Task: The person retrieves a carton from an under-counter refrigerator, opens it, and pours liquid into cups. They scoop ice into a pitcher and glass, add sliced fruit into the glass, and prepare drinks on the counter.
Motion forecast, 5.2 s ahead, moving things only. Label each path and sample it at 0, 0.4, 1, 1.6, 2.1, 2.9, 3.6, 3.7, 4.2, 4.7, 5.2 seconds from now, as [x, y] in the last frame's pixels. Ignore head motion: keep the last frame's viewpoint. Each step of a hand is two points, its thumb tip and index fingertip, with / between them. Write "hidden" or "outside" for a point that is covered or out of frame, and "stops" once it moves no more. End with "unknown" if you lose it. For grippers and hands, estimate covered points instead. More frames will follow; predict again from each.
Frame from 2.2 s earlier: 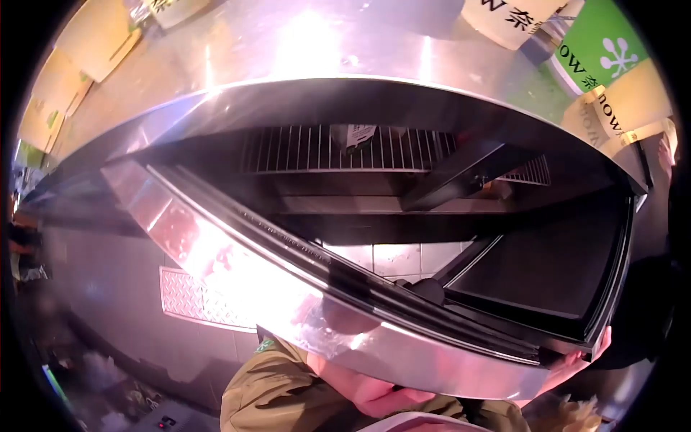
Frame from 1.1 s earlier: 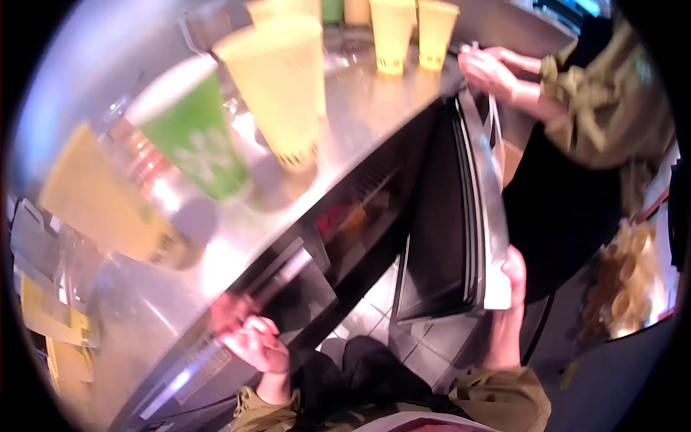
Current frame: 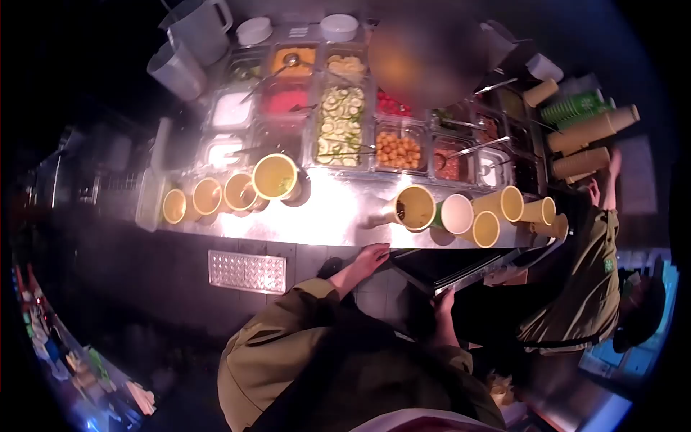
stainless steel refrigerator door: hidden hidden [353, 255] [300, 304] [304, 297] hidden hidden hidden hidden hidden hidden
stainless steel refrigerator door: [459, 270] [457, 275] [470, 282] [431, 292] hidden hidden hidden hidden hidden hidden hidden
black serving tongs: hidden hidden hidden hidden hidden [165, 153] [155, 201] [155, 203] [166, 201] [86, 163] [125, 191]
left hand: [383, 246]/[385, 243] [383, 247]/[385, 245] [373, 251]/[371, 253] [315, 326]/[301, 318] [257, 324]/[257, 320] [157, 197]/[147, 183] [123, 181]/[133, 179] [125, 180]/[135, 178] [101, 202]/[112, 191] [92, 221]/[99, 212] [93, 213]/[104, 200]
right hand: [452, 286]/[442, 291] [452, 282]/[441, 285] [447, 289]/[440, 287] [442, 288]/[437, 282] [390, 333]/[396, 329] [145, 141]/[156, 146] [143, 202]/[146, 202] [144, 203]/[147, 202] [151, 216]/[155, 213] [78, 172]/[78, 168] [103, 201]/[114, 201]

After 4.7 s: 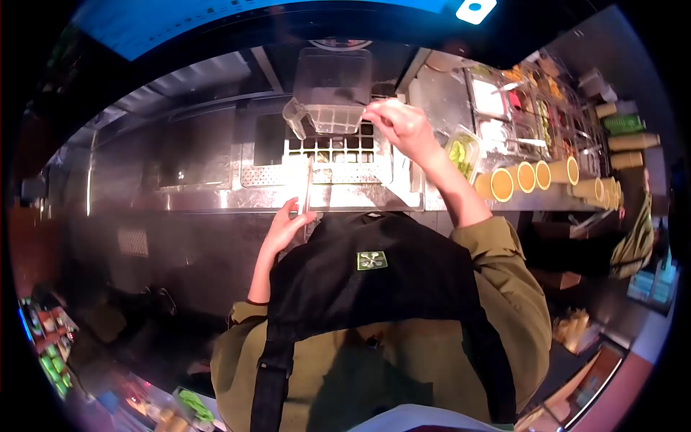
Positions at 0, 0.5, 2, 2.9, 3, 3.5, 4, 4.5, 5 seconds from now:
black serving tongs: [363, 105] [500, 169] [489, 165] hidden hidden hidden hidden hidden hidden
yellow paper cup: [496, 185] [496, 185] [523, 207] [207, 320] [158, 312] [66, 274] [58, 225] [59, 205] [62, 203]
yellow paper cup: [521, 177] [521, 177] [530, 178] [168, 290] [124, 293] [51, 275] [49, 233] [50, 213] [54, 209]
yellow paper cup: [540, 175] [540, 175] [539, 204] [254, 210] [176, 224] [67, 241] [60, 199] [62, 192] [62, 192]
left hand: [313, 215]/[301, 200] [370, 199]/[352, 177] [516, 215]/[523, 196] [226, 348]/[186, 304] [175, 337]/[137, 297] [68, 277]/[60, 273] [59, 224]/[54, 226] [61, 206]/[55, 206] [62, 207]/[57, 208]
right hand: [368, 117]/[373, 109] [532, 183]/[520, 181] [541, 218]/[529, 194] [284, 242]/[254, 205] [203, 245]/[178, 220] [65, 241]/[64, 244] [59, 208]/[58, 198] [66, 201]/[66, 195] [84, 221]/[85, 221]

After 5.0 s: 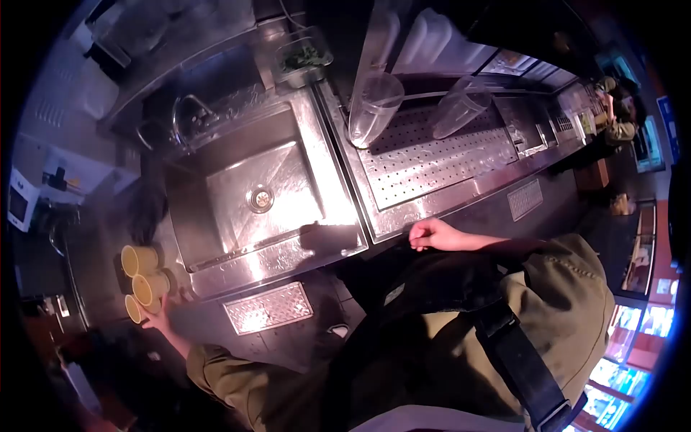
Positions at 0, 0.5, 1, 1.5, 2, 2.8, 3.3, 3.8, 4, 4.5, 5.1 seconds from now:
yellow paper cup: [137, 308] [139, 307] [192, 296] hidden hidden hidden hidden hidden hidden hidden hidden
metal ice scoop: hidden hidden [510, 143] [506, 142] [485, 131] [582, 104] [598, 104] [567, 112] [507, 120] [502, 137] [568, 120]
clear square blender pitcher: hidden hidden hidden hidden hidden [595, 102] [586, 101] [606, 143] [593, 156] [586, 153] [588, 145]
left hand: [157, 296]/[134, 303] [154, 305]/[139, 327] [352, 266]/[342, 274] [505, 219]/[489, 226] [539, 212]/[523, 226] [569, 155]/[567, 153] [576, 100]/[572, 108] [593, 165]/[590, 167] [582, 183]/[578, 183] [573, 179]/[568, 178] [572, 157]/[568, 165]
right hand: [413, 245]/[413, 243] [447, 236]/[446, 238] [513, 143]/[515, 139] [518, 140]/[517, 140] [489, 130]/[489, 133] [586, 107]/[587, 114] [603, 103]/[604, 105] [575, 116]/[573, 115] [509, 119]/[508, 116] [509, 132]/[508, 134] [572, 106]/[566, 99]

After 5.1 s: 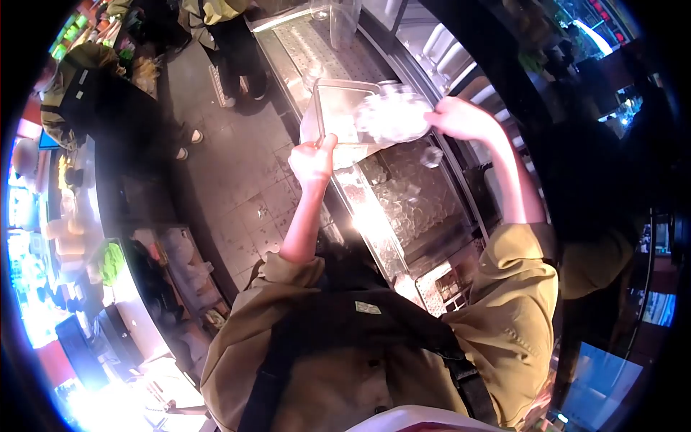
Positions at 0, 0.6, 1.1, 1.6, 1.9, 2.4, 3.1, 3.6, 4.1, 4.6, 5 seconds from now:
metal ice scoop: [394, 116] [419, 194] [406, 186] [366, 44] [419, 175] [400, 197] [375, 40] [408, 201] [401, 190] [338, 13] [319, 10]
clear square blender pitcher: [345, 121] [321, 53] [325, 54] [321, 54] [321, 51] [327, 55] [330, 38] [330, 38] [307, 24] [289, 12] [300, 20]
left hand: [328, 137]/[323, 156] [297, 65]/[300, 74] [299, 53]/[303, 78] [298, 51]/[303, 80] [297, 55]/[301, 77] [298, 58]/[301, 76] [280, 221]/[279, 233] [376, 60]/[313, 36] [304, 39]/[278, 9] [282, 154]/[271, 144] [269, 15]/outside
right hand: [428, 117]/[443, 123] [425, 203]/[431, 206] [426, 198]/[429, 206] [388, 42]/[401, 57] [433, 186]/[439, 190] [412, 208]/[414, 218] [398, 42]/[410, 56] [414, 213]/[419, 217] [422, 205]/[424, 210] [366, 30]/[369, 42] [346, 23]/[349, 34]

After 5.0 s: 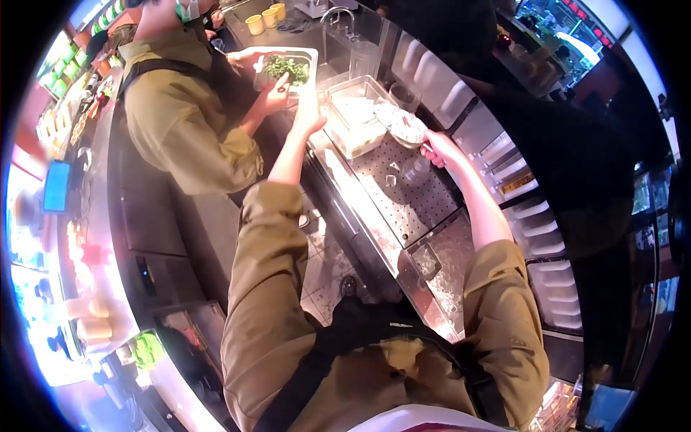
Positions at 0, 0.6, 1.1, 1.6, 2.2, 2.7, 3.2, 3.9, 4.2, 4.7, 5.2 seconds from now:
metal ice scoop: [402, 126] [398, 118] [404, 124] [412, 118] [447, 239] [424, 254] [431, 267] stops
left hand: [323, 108]/[313, 81] [336, 129]/[315, 112] [368, 265]/[359, 254] [367, 210]/[356, 196] [416, 99]/[406, 65] [415, 103]/[401, 67] [432, 105]/[412, 71] [490, 393]/[494, 383] [497, 431]/[503, 423] outside outside
right hand: [421, 136]/[426, 152] [417, 123]/[422, 138] [422, 139]/[417, 153] [432, 122]/[441, 144] [452, 255]/[453, 255] [423, 265]/[425, 263] [540, 345]/[540, 347] outside outside outside unknown

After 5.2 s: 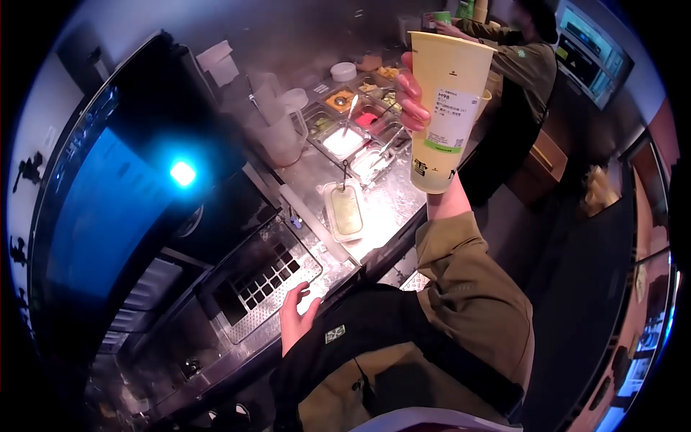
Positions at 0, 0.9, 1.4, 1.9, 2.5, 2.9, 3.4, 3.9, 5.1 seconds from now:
tall yellow paper cup with label: [445, 111] [169, 158] [172, 172] [184, 171] [171, 211] [155, 197] [212, 405] [160, 426] [129, 406]
small clear plastic cup: [144, 370] [144, 370] [144, 370] [144, 370] [144, 370] [144, 370] [144, 370] [144, 370] [185, 383]
left hand: [318, 301]/[307, 285] [280, 342]/[267, 333] [238, 408]/[227, 399] [225, 423]/[217, 414] [235, 403]/[225, 393] [237, 407]/[226, 396] outside/[168, 420] [163, 425]/[149, 428] [162, 413]/[153, 406]
right hand: [499, 98]/[403, 57] [160, 178]/[202, 99] [166, 163]/[191, 112] [169, 147]/[180, 120] [180, 215]/[175, 136] [155, 193]/[183, 166] [223, 412]/[193, 392] [166, 407]/[157, 398] [154, 408]/[148, 395]

